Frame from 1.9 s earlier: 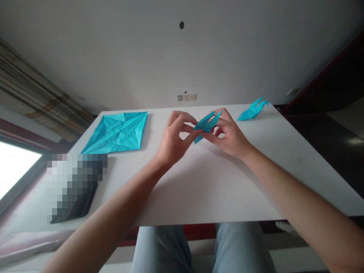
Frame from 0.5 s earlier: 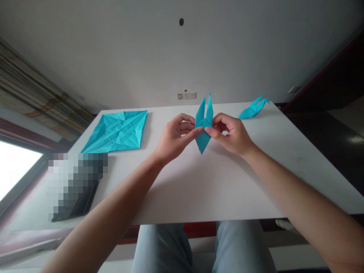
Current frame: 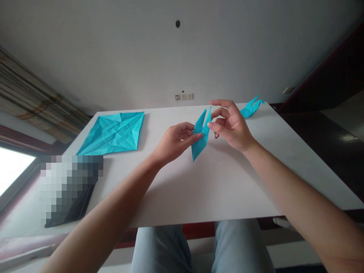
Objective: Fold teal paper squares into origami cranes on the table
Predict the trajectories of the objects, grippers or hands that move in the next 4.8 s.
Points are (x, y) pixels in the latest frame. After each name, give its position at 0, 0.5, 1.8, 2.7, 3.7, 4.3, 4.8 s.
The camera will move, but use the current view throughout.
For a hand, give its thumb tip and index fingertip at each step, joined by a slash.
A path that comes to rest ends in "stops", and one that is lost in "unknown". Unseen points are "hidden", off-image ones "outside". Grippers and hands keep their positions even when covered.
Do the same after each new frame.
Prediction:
teal origami crane: (201, 135) (199, 136) (202, 136) (230, 117) (233, 113) stops
creased teal paper square: (114, 133) (114, 133) (114, 133) (114, 133) (107, 136) (187, 173) (187, 171)
left hand: (205, 136)/(198, 135) (203, 134)/(198, 136) (200, 128)/(194, 127) (191, 126)/(187, 128) (132, 146)/(139, 140) (181, 190)/(187, 180) (163, 163)/(158, 149)
right hand: (206, 126)/(209, 106) (210, 126)/(216, 116) (207, 120)/(212, 122) (245, 100)/(248, 100) (218, 121)/(216, 121) (215, 161)/(208, 151) (224, 157)/(212, 155)

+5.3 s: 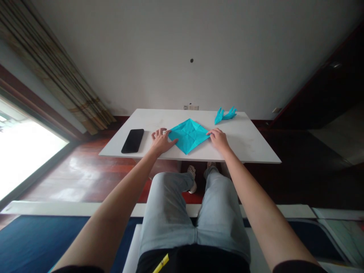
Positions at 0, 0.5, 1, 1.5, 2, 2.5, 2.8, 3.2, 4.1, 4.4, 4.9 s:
creased teal paper square: (188, 136) (189, 136) (185, 137) (185, 136) (191, 136) (191, 134) (191, 134) (193, 140) (196, 133) (203, 123) (196, 129)
left hand: (177, 140)/(171, 131) (177, 140)/(172, 129) (181, 146)/(175, 133) (181, 146)/(173, 129) (180, 141)/(173, 131) (178, 135)/(173, 137) (177, 135)/(171, 138) (175, 135)/(174, 135) (172, 128)/(174, 135) stops
right hand: (211, 135)/(206, 135) (202, 138)/(204, 134) (202, 140)/(202, 141) (200, 141)/(199, 134) (204, 137)/(205, 124) (205, 135)/(208, 129) (205, 134)/(209, 132) (208, 134)/(210, 133) (207, 131)/(206, 128) (216, 117)/(215, 115) (208, 127)/(208, 122)

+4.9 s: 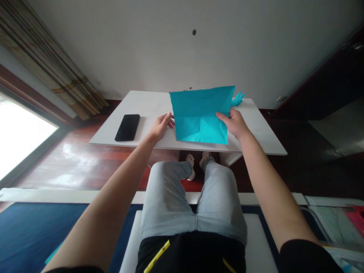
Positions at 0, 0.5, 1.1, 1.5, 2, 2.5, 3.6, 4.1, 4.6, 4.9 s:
creased teal paper square: (201, 115) (195, 130) (195, 134) (196, 135) (196, 134) (194, 135) (208, 128) (203, 127) (203, 126) (203, 135)
left hand: (171, 113)/(174, 122) (181, 127)/(178, 122) (173, 128)/(182, 128) (184, 135)/(184, 128) (197, 138)/(196, 128) (185, 134)/(177, 122) (198, 133)/(202, 126) (204, 125)/(201, 126) (198, 127)/(196, 125) (194, 126)/(194, 127)
right hand: (215, 114)/(214, 108) (204, 132)/(203, 127) (217, 123)/(213, 124) (205, 130)/(205, 127) (200, 137)/(199, 130) (199, 137)/(200, 127) (221, 117)/(214, 119) (211, 126)/(212, 128) stops

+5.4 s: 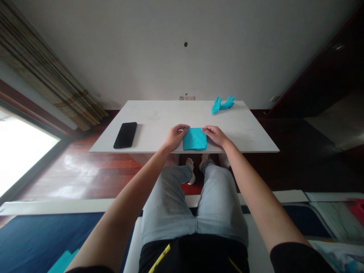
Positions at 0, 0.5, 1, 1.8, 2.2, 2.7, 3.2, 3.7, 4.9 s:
creased teal paper square: (195, 139) (197, 144) (202, 141) (200, 135) (195, 131) (198, 131) (198, 132) (192, 130) (192, 134)
left hand: (188, 129)/(189, 128) (195, 132)/(194, 135) (196, 132)/(193, 137) (190, 126)/(188, 133) (185, 122)/(183, 132) (186, 120)/(186, 131) (191, 129)/(187, 129) (187, 126)/(182, 124) (192, 145)/(190, 134)
right hand: (200, 129)/(206, 135) (198, 132)/(205, 138) (202, 127)/(208, 134) (211, 119)/(210, 127) (208, 126)/(203, 119) (204, 126)/(209, 129) (202, 128)/(205, 125) (199, 133)/(199, 124) (202, 129)/(200, 128)

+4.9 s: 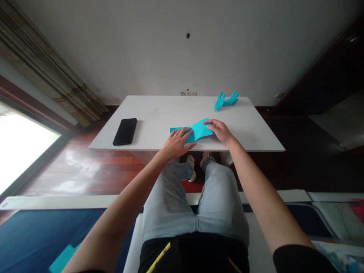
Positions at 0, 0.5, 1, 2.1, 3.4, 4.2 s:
creased teal paper square: (194, 132) (196, 119) (188, 119) (193, 134) (188, 126) (192, 128)
left hand: (194, 143)/(192, 131) (192, 125)/(191, 132) (183, 119)/(182, 123) (197, 143)/(197, 133) (176, 127)/(174, 123) (179, 129)/(183, 122)
right hand: (205, 127)/(203, 125) (213, 118)/(209, 112) (206, 125)/(209, 125) (200, 134)/(206, 132) (205, 125)/(208, 120) (203, 128)/(204, 124)

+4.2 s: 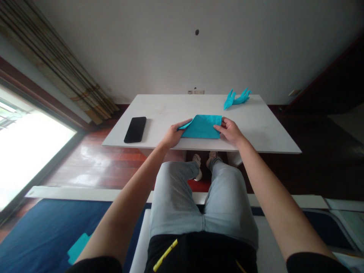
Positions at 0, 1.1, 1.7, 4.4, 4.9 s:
left hand: (187, 128)/(192, 121) (187, 137)/(195, 129) (194, 147)/(197, 133) (186, 136)/(186, 133) (187, 136)/(186, 133)
right hand: (213, 127)/(213, 123) (208, 131)/(205, 130) (209, 130)/(207, 130) unknown

